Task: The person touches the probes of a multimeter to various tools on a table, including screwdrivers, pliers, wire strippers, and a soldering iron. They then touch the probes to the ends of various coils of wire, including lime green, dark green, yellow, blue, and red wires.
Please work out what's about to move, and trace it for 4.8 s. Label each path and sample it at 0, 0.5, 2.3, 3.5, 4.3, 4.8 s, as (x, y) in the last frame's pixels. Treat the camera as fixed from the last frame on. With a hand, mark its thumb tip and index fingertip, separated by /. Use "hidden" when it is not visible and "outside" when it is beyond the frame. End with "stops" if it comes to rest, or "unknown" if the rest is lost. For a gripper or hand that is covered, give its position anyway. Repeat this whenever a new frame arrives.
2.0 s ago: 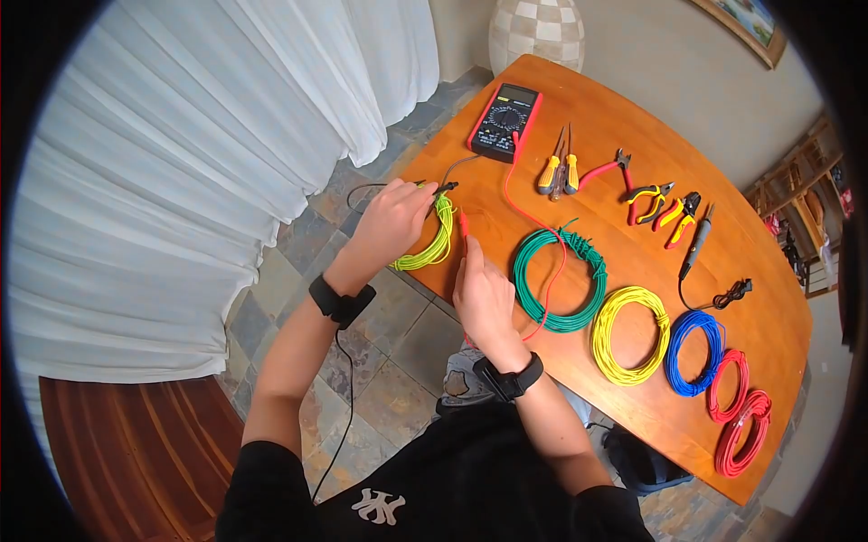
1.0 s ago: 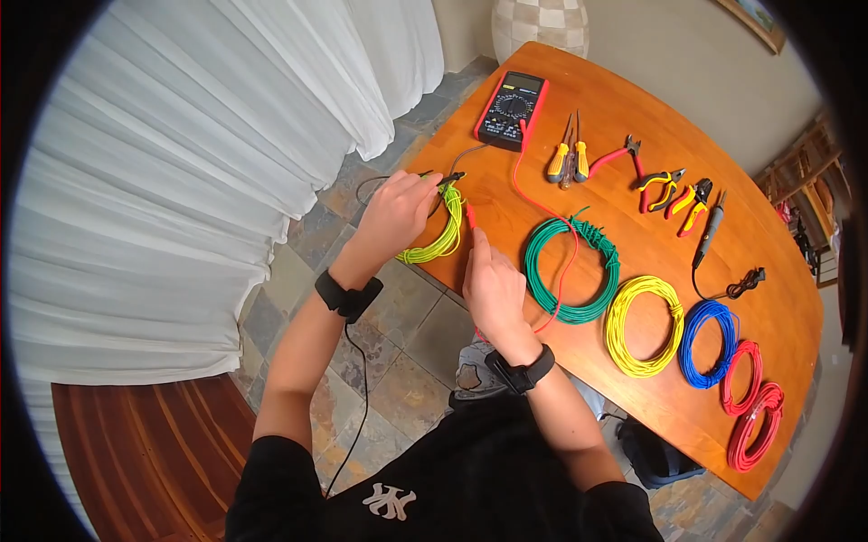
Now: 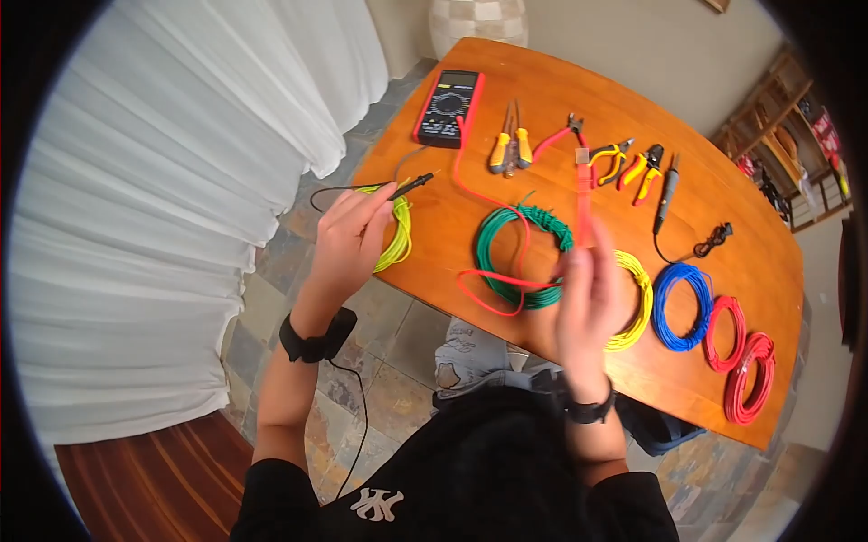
black multimeter probe: (404, 190) (518, 200) hidden (560, 291) (570, 282) (570, 281)
red multimeter probe: (585, 203) (577, 233) (570, 232) (623, 295) (656, 305) (652, 303)
left hand: (391, 207)/(395, 186) (511, 214)/(513, 197) unknown
right hand: (569, 253)/(577, 218) (583, 267)/(585, 245) (579, 270)/(580, 241) (638, 321)/(641, 308) (662, 328)/(666, 317) (659, 328)/(663, 317)

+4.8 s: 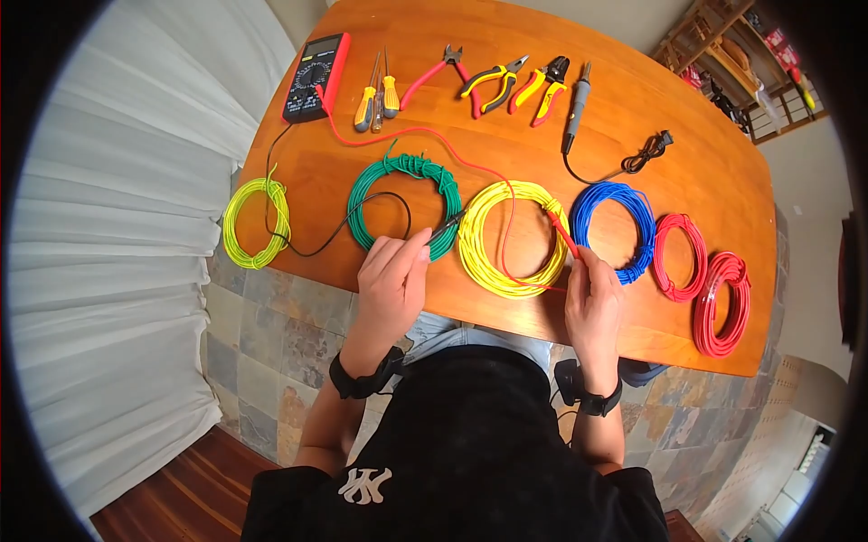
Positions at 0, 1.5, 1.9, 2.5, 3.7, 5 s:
black multimeter probe: (442, 230) (440, 231) (441, 228) (472, 256) (43, 183) (621, 273)
red multimeter probe: (564, 236) (566, 239) (569, 237) (741, 293) (770, 227) (646, 292)
left hand: (421, 251)/(425, 231) (422, 252)/(425, 233) (421, 252)/(424, 232) (437, 285)/(446, 262) (43, 230)/(44, 202) (607, 284)/(617, 270)
right hand: (579, 264)/(582, 250) (579, 266)/(583, 254) (582, 267)/(587, 254) (722, 317)/(726, 292) (738, 231)/(731, 212) (639, 317)/(646, 295)

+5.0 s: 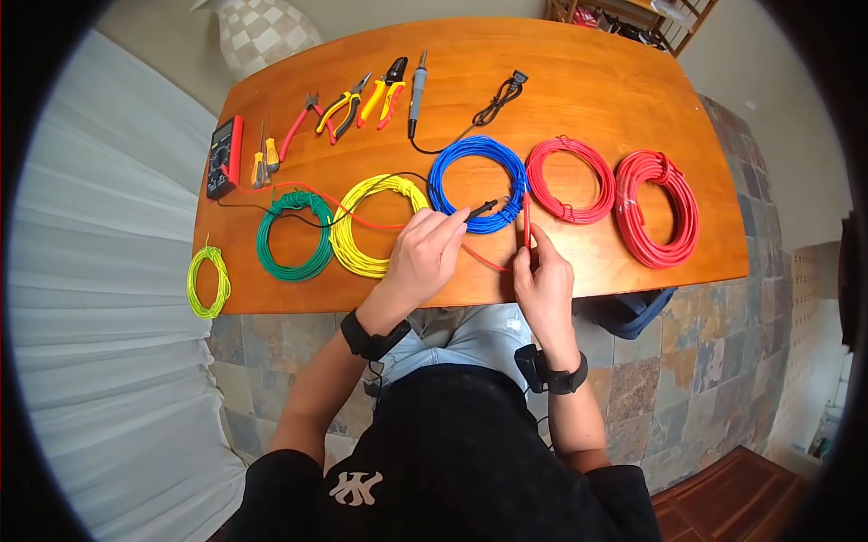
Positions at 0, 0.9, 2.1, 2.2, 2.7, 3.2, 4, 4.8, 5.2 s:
red and black digital multimeter: (224, 157) (224, 157) (224, 157) (222, 165) (206, 147) (317, 97) (563, 71) stops
black multimeter probe: (473, 214) (479, 213) (223, 337) (238, 340) (217, 342) (256, 293) (442, 127) (557, 137) (554, 135)
red multimeter probe: (526, 224) (528, 218) (227, 104) (219, 126) (207, 114) (316, 32) outside (606, 242) (600, 243)
left hand: (462, 229)/(467, 213) (465, 228)/(469, 213) (225, 366)/(219, 342) (239, 368)/(235, 348) (218, 366)/(213, 347) unknown
right hand: (527, 251)/(531, 227) (528, 242)/(533, 218) (195, 153)/(225, 119) (195, 180)/(220, 129) (190, 168)/(209, 124) unknown

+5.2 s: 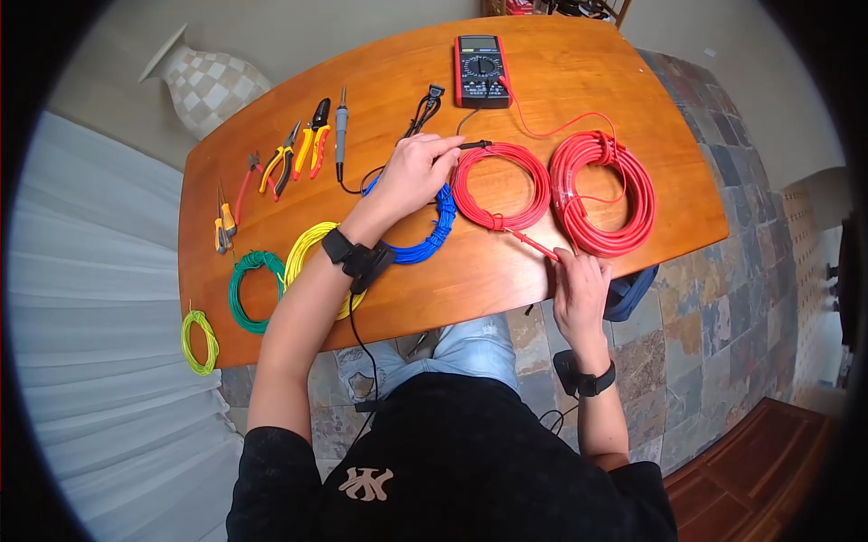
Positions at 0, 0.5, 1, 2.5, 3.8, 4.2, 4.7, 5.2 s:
black multimeter probe: (467, 146) (467, 149) (467, 150) (562, 225) (562, 222) (562, 222) (559, 223) (361, 271)
red multimeter probe: (537, 247) (536, 247) (536, 249) (649, 208) (648, 200) (648, 200) (657, 169) (496, 12)
left hand: (454, 154)/(461, 140) (455, 156)/(461, 142) (456, 156)/(462, 143) (543, 235)/(561, 216) (542, 234)/(558, 213) (543, 234)/(560, 214) (537, 232)/(551, 213) (344, 296)/(354, 269)
right hand: (559, 265)/(560, 253) (558, 265)/(559, 253) (558, 266)/(559, 252) (651, 214)/(655, 208) (649, 207)/(653, 200) (649, 207)/(653, 199) (667, 198)/(668, 184) (481, 34)/(500, 41)

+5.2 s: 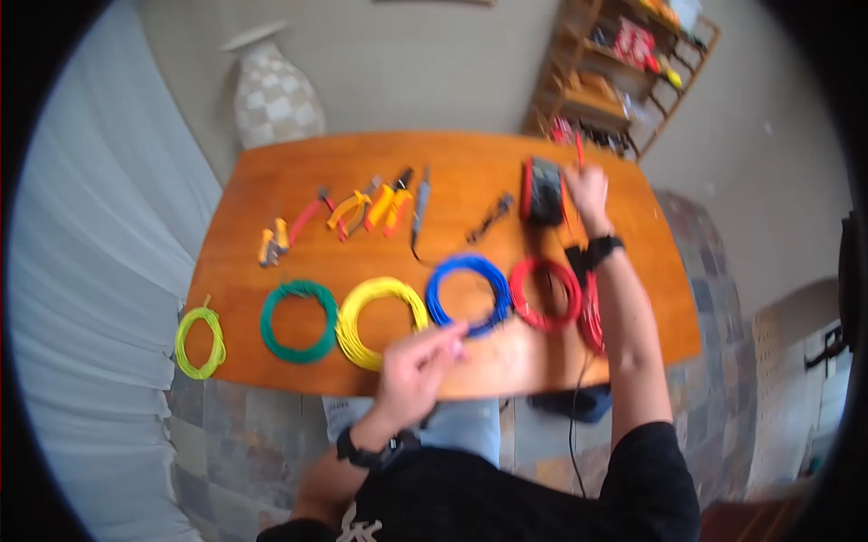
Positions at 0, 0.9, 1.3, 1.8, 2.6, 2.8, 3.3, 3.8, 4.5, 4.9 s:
red and black digital multimeter: (542, 192) (553, 153) (338, 9) (207, 207) (225, 221) stops
black multimeter probe: (475, 329) (461, 338) (161, 367) (91, 414) (166, 367) (185, 355) (196, 357) (202, 358) (102, 277) (189, 298)
red multimeter probe: (580, 153) (544, 127) outside (228, 177) (173, 163) (244, 359) (269, 375) (254, 358) (233, 313) (228, 316)
left hand: (456, 346)/(465, 327) (437, 350)/(452, 329) (173, 386)/(168, 356) (100, 441)/(92, 425) (161, 375)/(156, 364) (186, 370)/(181, 359) (195, 368)/(191, 357) (200, 371)/(196, 359) (102, 293)/(100, 282) (184, 312)/(183, 299)
right hand: (565, 168)/(573, 176) (539, 142)/(550, 149) outside/(323, 3) (197, 211)/(215, 198) (197, 211)/(192, 183) (280, 383)/(265, 359) (292, 378)/(292, 375) (280, 373)/(264, 362) (247, 326)/(242, 338) (241, 330)/(245, 324)

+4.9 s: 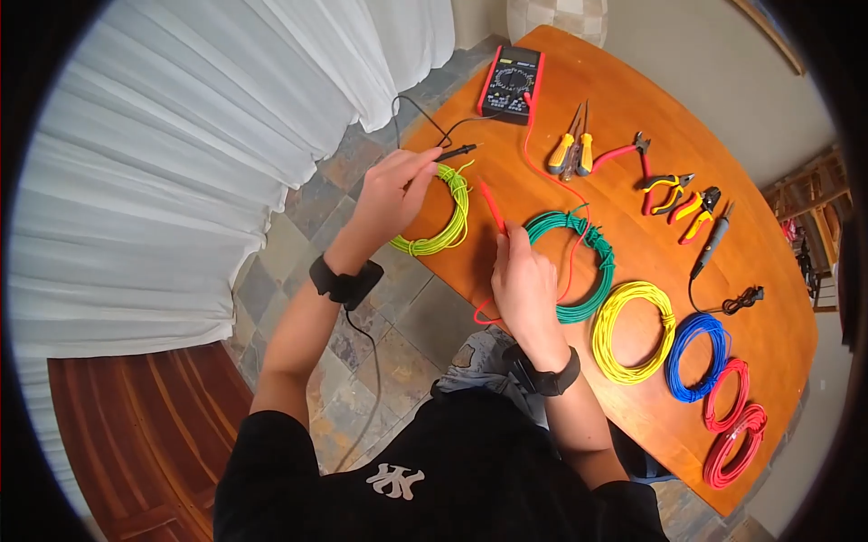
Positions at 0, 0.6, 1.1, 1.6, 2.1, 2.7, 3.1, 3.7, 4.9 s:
black multimeter probe: (449, 154) (440, 166) (443, 167) (428, 156) (441, 165) (437, 165) (434, 164) (430, 163) (546, 305)
red multimeter probe: (494, 211) (483, 209) (483, 212) (483, 211) (485, 211) (483, 212) (483, 212) (493, 209) (744, 294)
left hand: (429, 167)/(437, 150) (424, 175)/(430, 162) (427, 173)/(433, 161) (407, 156)/(419, 156) (427, 171)/(432, 162) (424, 170)/(430, 163) unknown
right hand: (505, 241)/(510, 234) (494, 256)/(496, 217) (495, 261)/(498, 218) (494, 260)/(497, 219) (494, 261)/(499, 218) (494, 261)/(497, 219) (494, 262)/(498, 219) (503, 253)/(511, 216) (725, 332)/(721, 316)

